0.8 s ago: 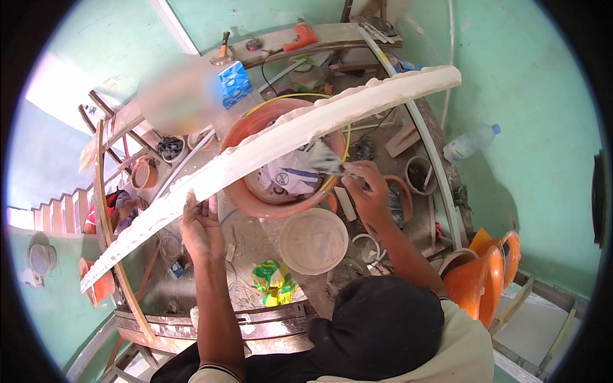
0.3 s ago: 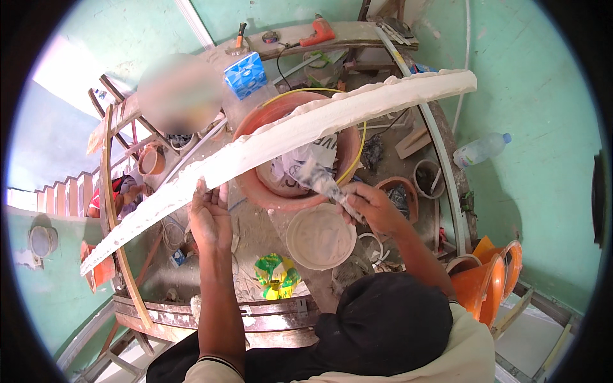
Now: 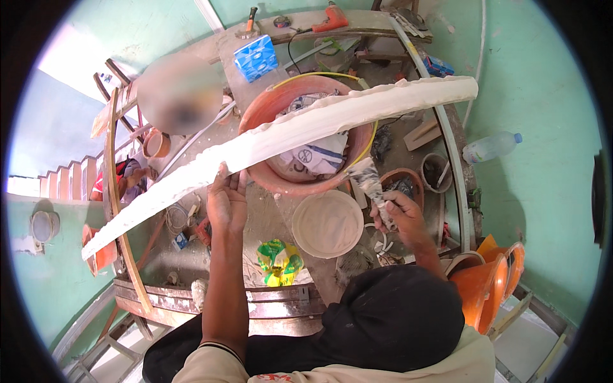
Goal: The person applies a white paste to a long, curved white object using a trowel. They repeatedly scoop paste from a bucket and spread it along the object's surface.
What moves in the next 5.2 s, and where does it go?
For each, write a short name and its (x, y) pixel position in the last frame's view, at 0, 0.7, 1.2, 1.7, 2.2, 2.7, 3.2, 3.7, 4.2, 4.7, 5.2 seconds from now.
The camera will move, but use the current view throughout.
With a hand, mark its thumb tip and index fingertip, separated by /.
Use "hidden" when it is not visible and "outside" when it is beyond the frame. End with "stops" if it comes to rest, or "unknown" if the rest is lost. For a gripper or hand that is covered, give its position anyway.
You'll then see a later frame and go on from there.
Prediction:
paste-covered trowel: (375, 193) (384, 202) (393, 210) (411, 197) (383, 191) (268, 168) (357, 163) (331, 179) (293, 201) (373, 241) (375, 219)
round white paste tub: (328, 223) (328, 223) (339, 215) (361, 218) (266, 187) (188, 112) (251, 136) (280, 156) (311, 161) (332, 259) (319, 254)
left hand: (220, 165)/(224, 158) (289, 233)/(288, 235) (316, 225)/(315, 216) (348, 229)/(351, 195) (259, 210)/(280, 141) (202, 155)/(217, 95) (239, 163)/(240, 101) (249, 194)/(253, 116) (277, 200)/(284, 134) (314, 245)/(325, 229) (288, 207)/(288, 198)
right hand: (388, 204)/(377, 200) (376, 220)/(380, 215) (383, 228)/(388, 223) (434, 227)/(428, 208) (353, 273)/(391, 243) (278, 206)/(273, 171) (360, 182)/(360, 160) (340, 200)/(333, 191) (312, 220)/(292, 216) (382, 258)/(365, 246) (376, 235)/(365, 221)

